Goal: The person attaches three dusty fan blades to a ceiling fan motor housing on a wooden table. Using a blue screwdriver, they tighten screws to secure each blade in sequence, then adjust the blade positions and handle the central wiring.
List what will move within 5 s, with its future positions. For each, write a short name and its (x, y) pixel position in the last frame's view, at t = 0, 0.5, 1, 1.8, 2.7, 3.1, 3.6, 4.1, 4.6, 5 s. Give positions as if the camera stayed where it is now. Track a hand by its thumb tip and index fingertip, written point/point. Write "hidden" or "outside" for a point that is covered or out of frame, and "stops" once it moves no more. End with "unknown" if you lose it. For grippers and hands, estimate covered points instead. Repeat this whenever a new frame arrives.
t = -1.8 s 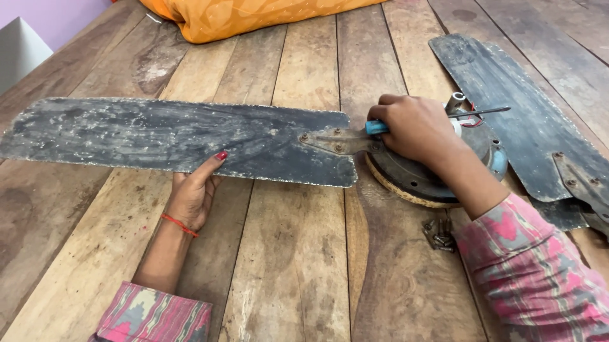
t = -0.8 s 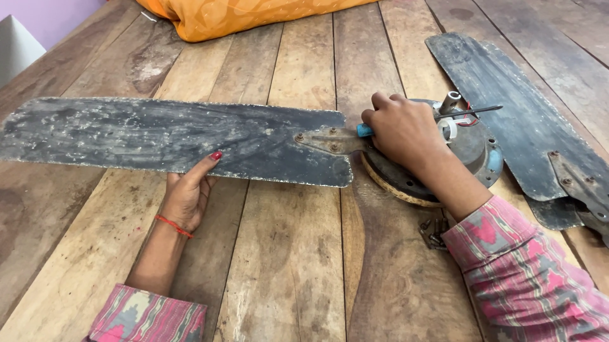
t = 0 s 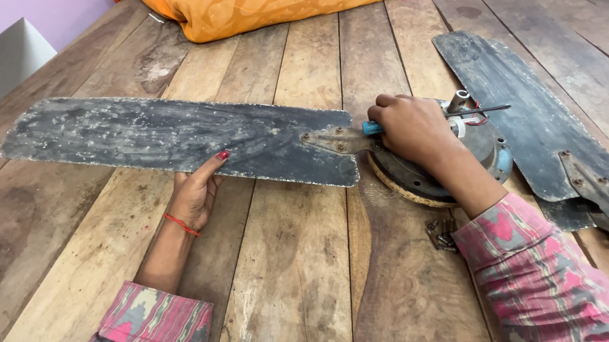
right hand: (386, 124)/(379, 121) (383, 118)/(373, 116) (383, 128)/(381, 124) (386, 126)/(377, 124) (384, 115)/(369, 100) (375, 118)/(356, 100) (383, 118)/(360, 103) (388, 121)/(369, 104) (376, 121)/(358, 102) (371, 119)/(363, 100)

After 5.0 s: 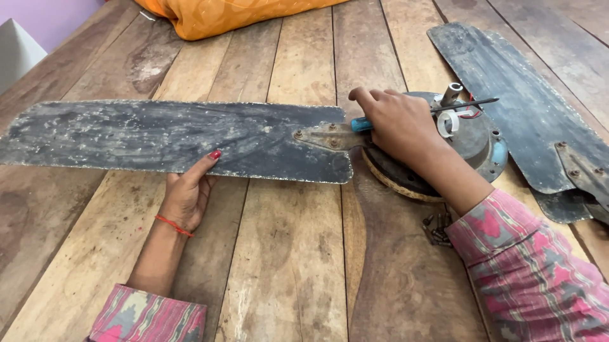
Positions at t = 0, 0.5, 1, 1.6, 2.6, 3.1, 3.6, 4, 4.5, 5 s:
blue-handled screwdriver: (422, 112) (425, 111) (419, 113) (419, 113) (509, 189) (502, 217) stops
dusty dark fan blade: (182, 138) (182, 139) (181, 140) (184, 140) (187, 145) (199, 143) (203, 142) (204, 141) (198, 144) (193, 141)
left hand: (213, 158)/(208, 146) (213, 159)/(205, 145) (213, 159)/(202, 139) (215, 157)/(210, 147) (250, 168)/(258, 164) (272, 175)/(280, 186) stops
right hand: (364, 116)/(355, 96) (375, 119)/(357, 111) (375, 117)/(349, 104) (377, 118)/(362, 101) (455, 194)/(442, 178) (456, 228)/(440, 215) (469, 232)/(437, 214) (462, 237)/(436, 215) (458, 233)/(440, 212) (454, 232)/(439, 211)

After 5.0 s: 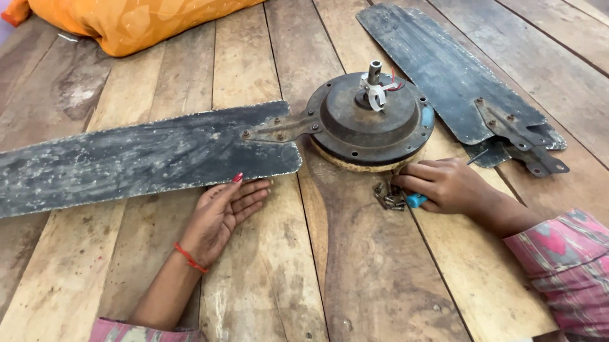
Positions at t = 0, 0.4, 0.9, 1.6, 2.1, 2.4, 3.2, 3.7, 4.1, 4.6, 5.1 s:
blue-handled screwdriver: (448, 176) (449, 177) (447, 173) (449, 173) (447, 174) (444, 176) (557, 105) (514, 83) (517, 84) (547, 97) (570, 87)
dusty dark fan blade: (147, 158) (145, 160) (146, 160) (141, 160) (139, 159) (150, 159) (150, 159) (165, 156) (196, 202) (214, 225) (211, 224)
dusty blue-grey fan blade: (442, 72) (442, 72) (442, 72) (442, 72) (442, 72) (442, 72) (442, 72) (438, 74) (438, 75) (462, 69) (541, 15)
round fan motor housing: (369, 119) (369, 119) (369, 119) (369, 119) (369, 119) (369, 119) (373, 117) (369, 115) (367, 109) (371, 105) (372, 103)
left hand: (236, 177)/(249, 186) (238, 178)/(251, 185) (235, 177)/(250, 182) (237, 173)/(250, 178) (235, 179)/(250, 183) (245, 188)/(257, 191) (435, 160)/(425, 111) (429, 148)/(421, 113) (429, 127)/(436, 90) (453, 124)/(451, 96) (463, 115)/(453, 88)
right hand: (411, 196)/(395, 179) (410, 196)/(397, 179) (411, 195)/(393, 178) (411, 197)/(395, 183) (409, 200)/(393, 187) (409, 198)/(391, 186) (497, 102)/(498, 90) (486, 99)/(503, 94) (487, 96)/(507, 94) (507, 71)/(509, 76) (560, 38)/(557, 39)

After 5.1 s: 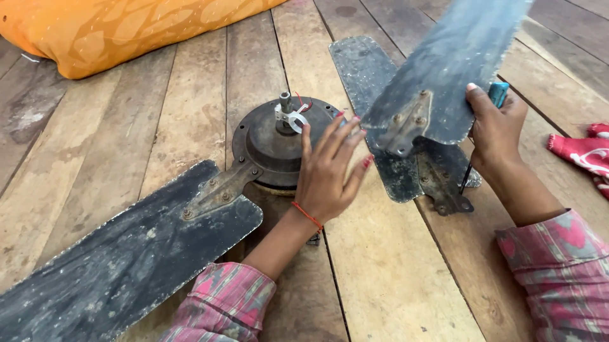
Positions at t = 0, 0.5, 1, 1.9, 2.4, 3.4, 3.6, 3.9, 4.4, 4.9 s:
blue-handled screwdriver: (483, 133) (465, 133) (466, 135) (508, 154) (477, 190) (383, 205) (360, 221) (362, 223) (356, 224) (349, 227)
dusty blue-grey fan blade: (455, 62) (446, 63) (442, 66) (455, 110) (447, 119) (429, 121) stops
left hand: (370, 161)/(364, 133) (407, 157)/(411, 125) (414, 144)/(418, 124) (384, 154)/(393, 143) (355, 155)/(357, 147) (282, 240)/(298, 204) (281, 241)/(296, 208) (285, 237)/(296, 218) (285, 237)/(294, 219) (283, 235)/(291, 216)
right hand: (472, 85)/(470, 86) (446, 92)/(452, 102) (447, 90)/(457, 110) (495, 106)/(501, 115) (442, 140)/(433, 164) (351, 221)/(339, 208) (325, 243)/(310, 229) (333, 243)/(314, 228) (328, 249)/(307, 241) (314, 249)/(301, 245)

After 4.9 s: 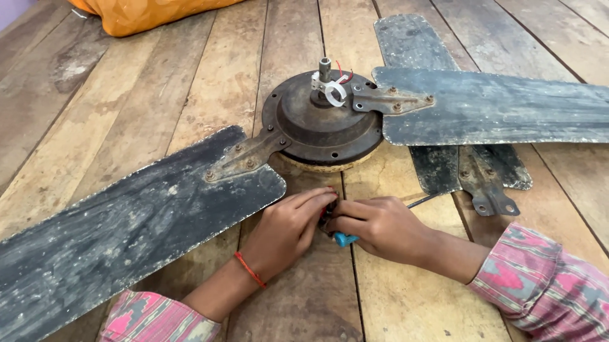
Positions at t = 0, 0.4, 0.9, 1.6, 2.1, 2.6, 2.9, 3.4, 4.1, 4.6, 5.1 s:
blue-handled screwdriver: (390, 215) (445, 172) (547, 154) outside (608, 126) (596, 163) (548, 164) (496, 117) (464, 116) (410, 102) (406, 104)
dusty blue-grey fan blade: (495, 107) (495, 107) (495, 107) (518, 114) (524, 157) (520, 175) (518, 178) (525, 193) (542, 182) (540, 178) (537, 171)
small dark screw: hidden (368, 156) hidden hidden hidden hidden hidden hidden hidden (385, 116) (381, 120)
left hand: (319, 213)/(331, 194) (319, 211)/(329, 193) (464, 165)/(479, 136) (467, 130)/(474, 110) (485, 162)/(493, 145) (484, 188)/(491, 168) (479, 192)/(482, 175) (481, 199)/(489, 180) (480, 203)/(483, 195) (477, 207)/(488, 195) (466, 205)/(470, 198)
right hand: (349, 233)/(336, 226) (384, 166)/(371, 150) (507, 134)/(499, 124) (604, 111)/(597, 103) (596, 112)/(582, 109) (540, 133)/(529, 126) (488, 144)/(479, 134) (447, 93)/(429, 86) (409, 98)/(416, 89) (396, 110)/(395, 101) (389, 112)/(388, 103)

